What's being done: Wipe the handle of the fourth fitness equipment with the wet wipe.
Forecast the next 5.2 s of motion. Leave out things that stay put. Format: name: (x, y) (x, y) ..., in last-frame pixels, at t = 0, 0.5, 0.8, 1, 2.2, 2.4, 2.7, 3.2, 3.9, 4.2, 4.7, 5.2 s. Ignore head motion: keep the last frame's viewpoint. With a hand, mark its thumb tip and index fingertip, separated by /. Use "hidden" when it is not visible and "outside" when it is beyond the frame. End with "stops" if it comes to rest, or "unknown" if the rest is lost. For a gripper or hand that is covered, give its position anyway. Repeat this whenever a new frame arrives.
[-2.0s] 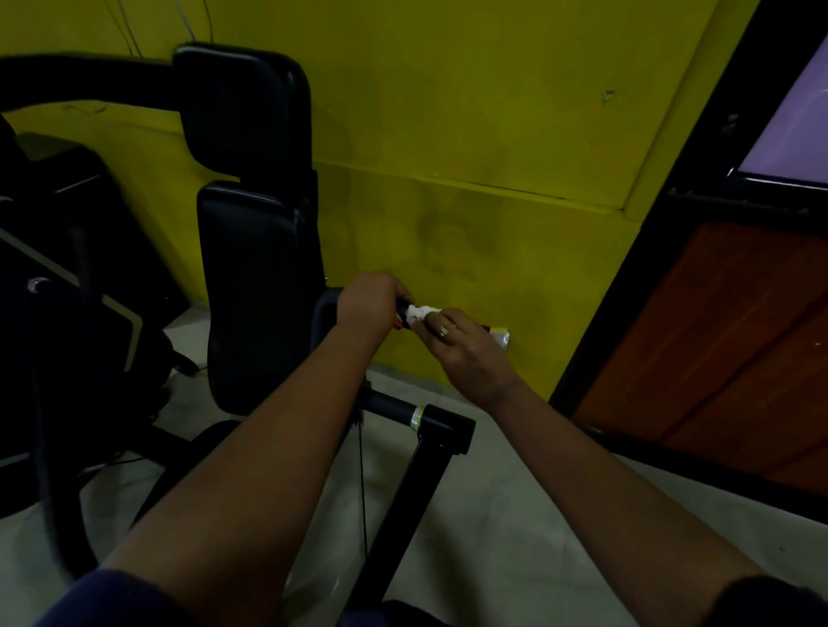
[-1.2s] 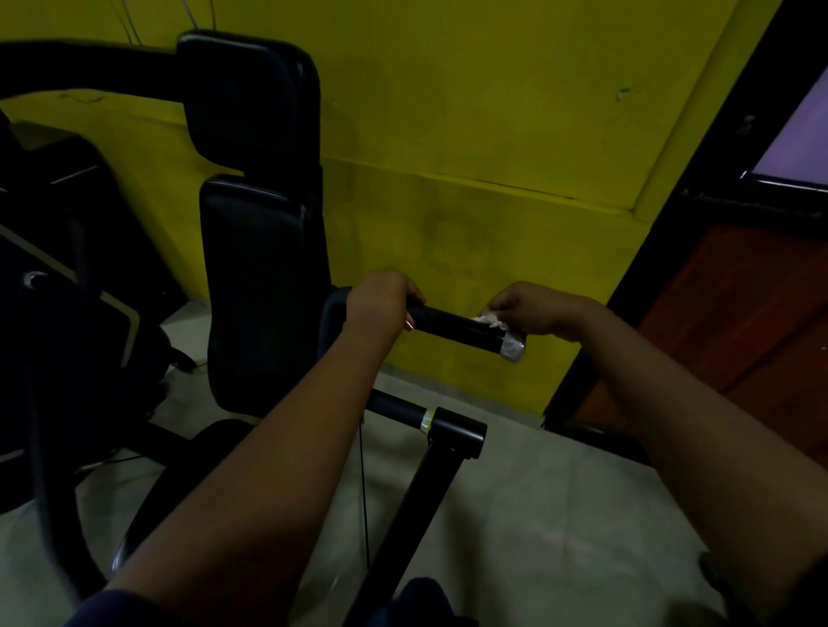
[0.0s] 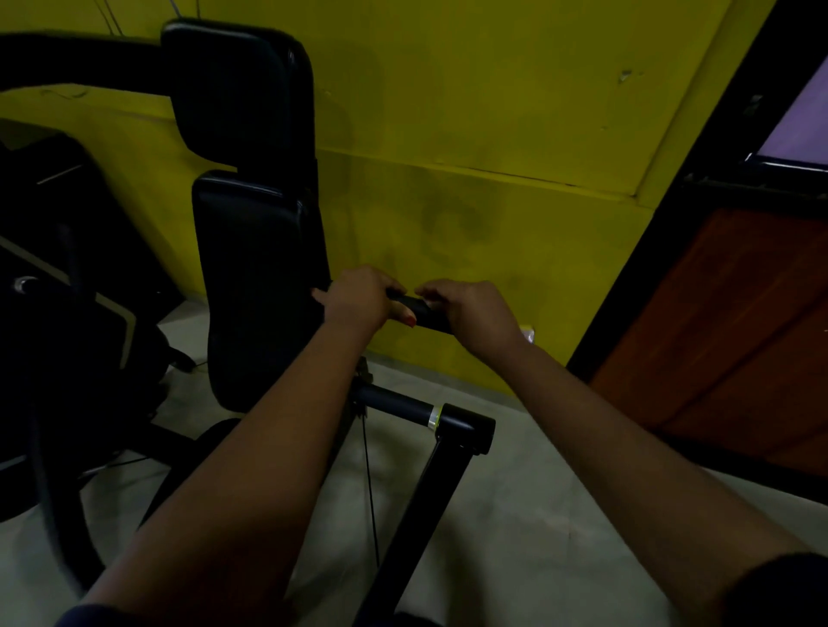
crumpled white wet wipe: hidden (404, 306) (414, 316) (378, 309) (415, 312) (369, 304) (406, 320) (409, 290) (376, 316) (378, 281) (335, 297) (316, 307)
left hand: (415, 317)/(401, 289) (375, 319)/(387, 290) (373, 317)/(369, 284) (371, 314)/(367, 283) (367, 312)/(361, 279) (361, 310)/(362, 280) (362, 313)/(356, 278) (357, 315)/(344, 279) (349, 311)/(337, 280) (352, 314)/(336, 281) (351, 316)/(334, 293) (331, 331)/(324, 321)
right hand: (439, 307)/(419, 293) (422, 316)/(401, 288) (435, 332)/(420, 319) (400, 321)/(388, 309) (446, 312)/(412, 303) (396, 310)/(371, 299) (417, 324)/(402, 319) (419, 296)/(407, 293) (392, 310)/(383, 318) (377, 283)/(375, 283) (347, 292)/(335, 291) (322, 295)/(309, 300)

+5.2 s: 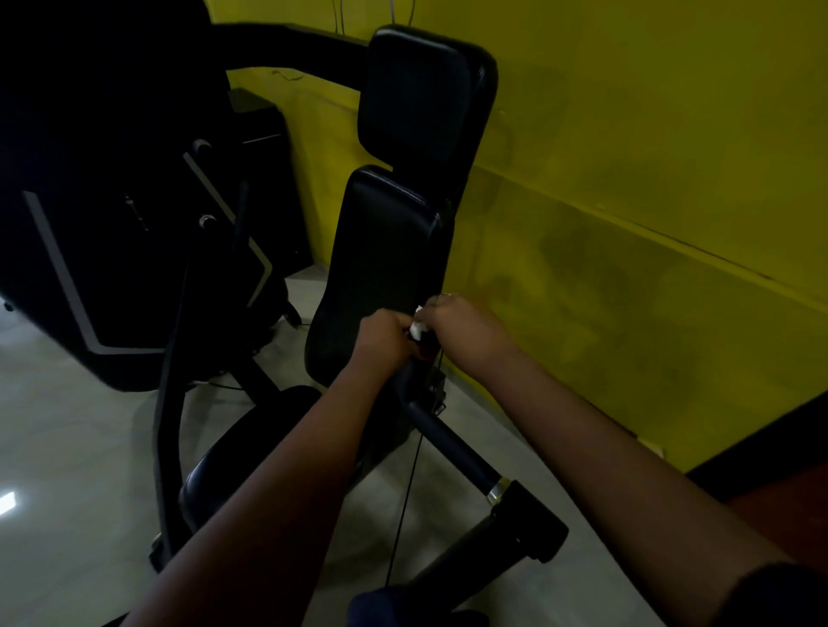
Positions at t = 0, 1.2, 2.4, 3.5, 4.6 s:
crumpled white wet wipe: (418, 327) (454, 351) (494, 357) (446, 314) (442, 358)
left hand: (423, 355)/(420, 342) (427, 358)/(426, 336) (426, 355)/(422, 333) (422, 359)/(424, 337) (417, 384)/(419, 354)
right hand: (427, 319)/(414, 318) (480, 359)/(470, 364) (518, 378)/(511, 369) (458, 338)/(452, 325) (444, 357)/(443, 350)

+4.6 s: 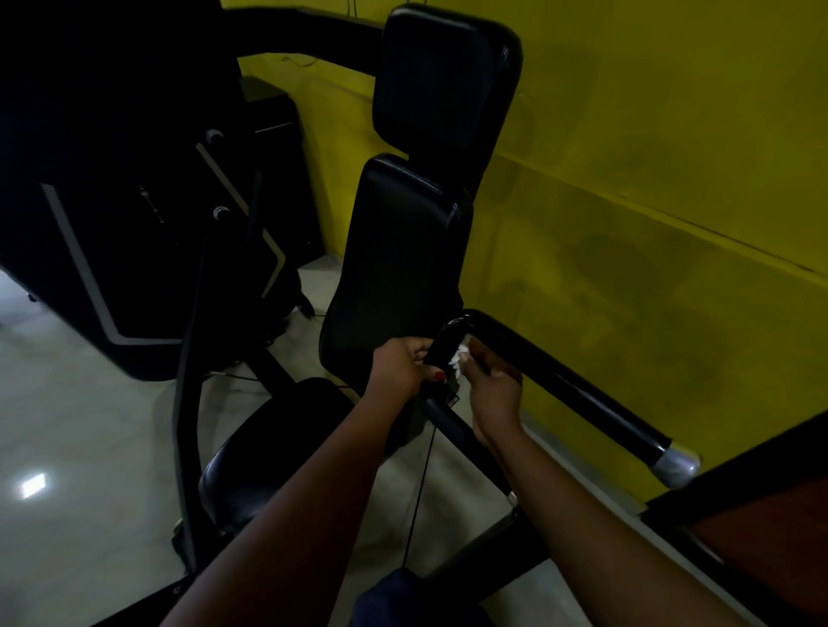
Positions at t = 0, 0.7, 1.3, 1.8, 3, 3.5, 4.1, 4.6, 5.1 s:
crumpled white wet wipe: (461, 354) (429, 338) (456, 354) hidden hidden (469, 349) (460, 366) (453, 380) (434, 377)
left hand: (435, 380)/(437, 350) (435, 374)/(434, 368) (438, 376)/(435, 373) (426, 382)/(428, 373) (411, 384)/(431, 374) (461, 327)/(473, 301) (457, 331)/(466, 308) (456, 331)/(443, 327) (458, 331)/(446, 327)
right hand: (463, 353)/(462, 345) (446, 340)/(437, 334) (454, 359)/(456, 352) (427, 355)/(429, 338) (426, 380)/(423, 361) (472, 350)/(472, 348) (446, 365)/(429, 362) (454, 371)/(451, 378) (440, 388)/(434, 382)

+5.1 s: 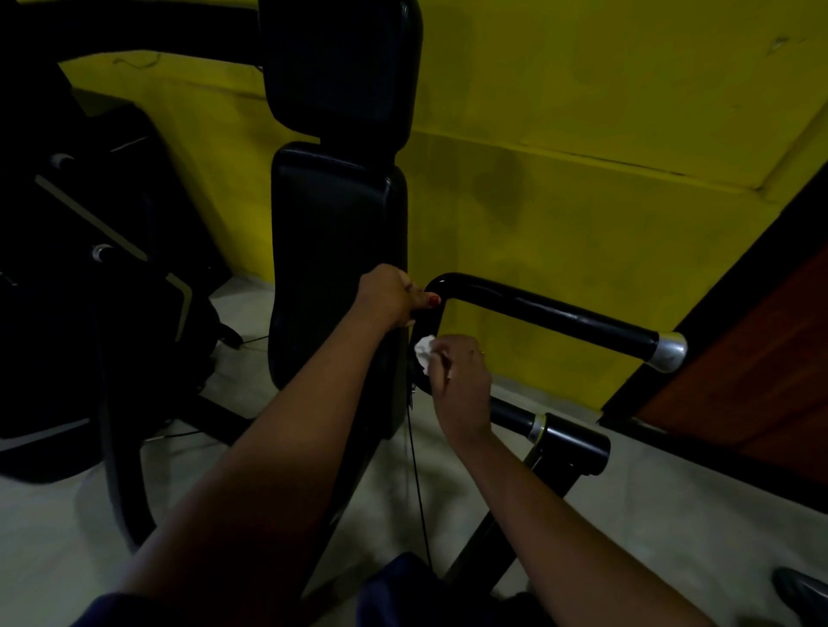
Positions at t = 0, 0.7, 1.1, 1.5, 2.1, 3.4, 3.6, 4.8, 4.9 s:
crumpled white wet wipe: (426, 352) (440, 344) (448, 339) (440, 358) (437, 346) (433, 364) (437, 349) (432, 371) (441, 388)
left hand: (436, 300)/(422, 300) (432, 304)/(419, 305) (430, 325)/(417, 308) (429, 329)/(416, 313) (427, 330)/(415, 310) (421, 335)/(412, 331) (417, 345)/(411, 335) (417, 348)/(413, 351) (422, 356)/(414, 352)
right hand: (434, 360)/(427, 357) (420, 344)/(412, 328) (457, 339)/(456, 333) (445, 353)/(447, 352) (437, 348)/(431, 341) (443, 350)/(444, 350) (443, 351)/(444, 352) (438, 389)/(429, 384) (445, 396)/(442, 391)

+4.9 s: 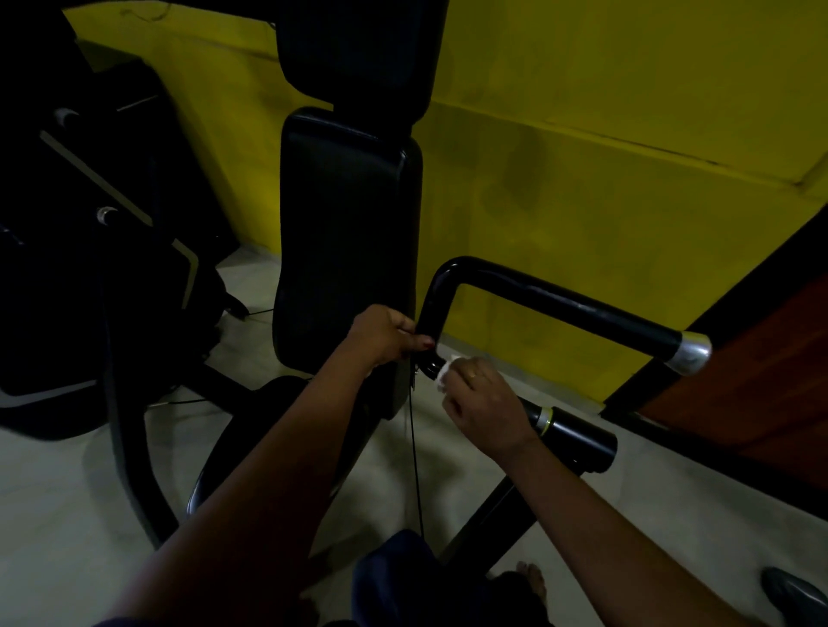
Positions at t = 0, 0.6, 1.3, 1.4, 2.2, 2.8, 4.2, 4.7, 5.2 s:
crumpled white wet wipe: (446, 375) (454, 356) (421, 373) (447, 352) (444, 366) (461, 388) (442, 387) (442, 357) (445, 376)
left hand: (428, 341)/(420, 336) (426, 346)/(418, 335) (419, 347)/(419, 334) (421, 350)/(419, 336) (423, 352)/(424, 343) (427, 365)/(415, 330) (424, 359)/(412, 328) (427, 363)/(414, 330) (430, 372)/(413, 329)
right hand: (450, 383)/(447, 379) (456, 361)/(457, 361) (444, 359)/(434, 359) (456, 361)/(454, 358) (445, 389)/(436, 381) (475, 387)/(465, 401) (446, 389)/(435, 390) (452, 365)/(447, 365) (458, 390)/(444, 380)

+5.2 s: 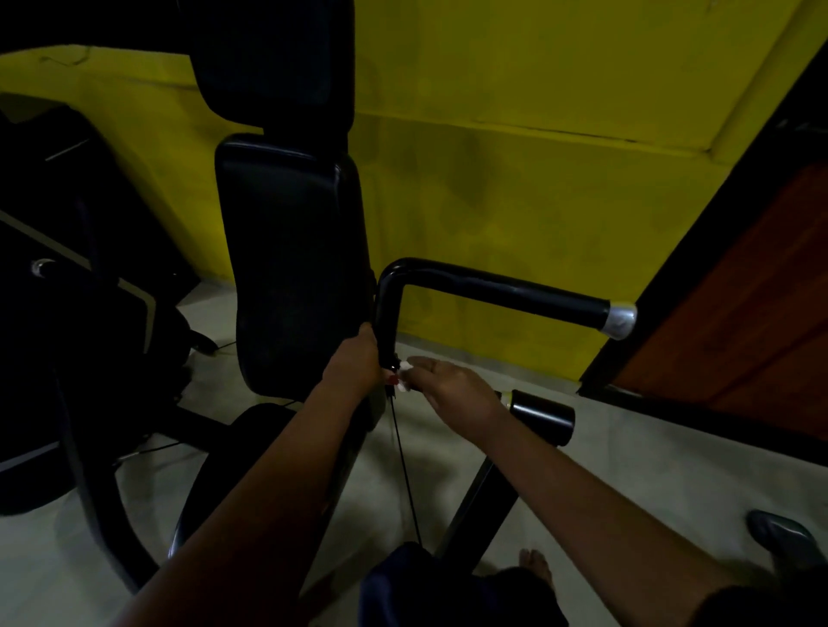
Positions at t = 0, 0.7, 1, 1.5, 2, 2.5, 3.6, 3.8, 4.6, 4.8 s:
crumpled white wet wipe: (406, 378) (475, 399) (448, 385) (450, 392) (443, 377) (437, 365) (439, 366) (501, 393) (491, 403) (487, 405)
left hand: (392, 376)/(371, 337) (410, 382)/(421, 366) (421, 385)/(431, 372) (422, 374)/(427, 366) (420, 373)/(425, 365) (419, 376)/(426, 367) (422, 383)/(420, 368) (422, 389)/(427, 379) stops
right hand: (421, 390)/(406, 381) (489, 411)/(473, 398) (461, 401)/(447, 391) (481, 391)/(461, 395) (452, 369)/(444, 370) (440, 370)/(440, 371) (441, 368)/(442, 372) (511, 381)/(498, 388) (503, 412)/(491, 405) (500, 399)/(498, 398)

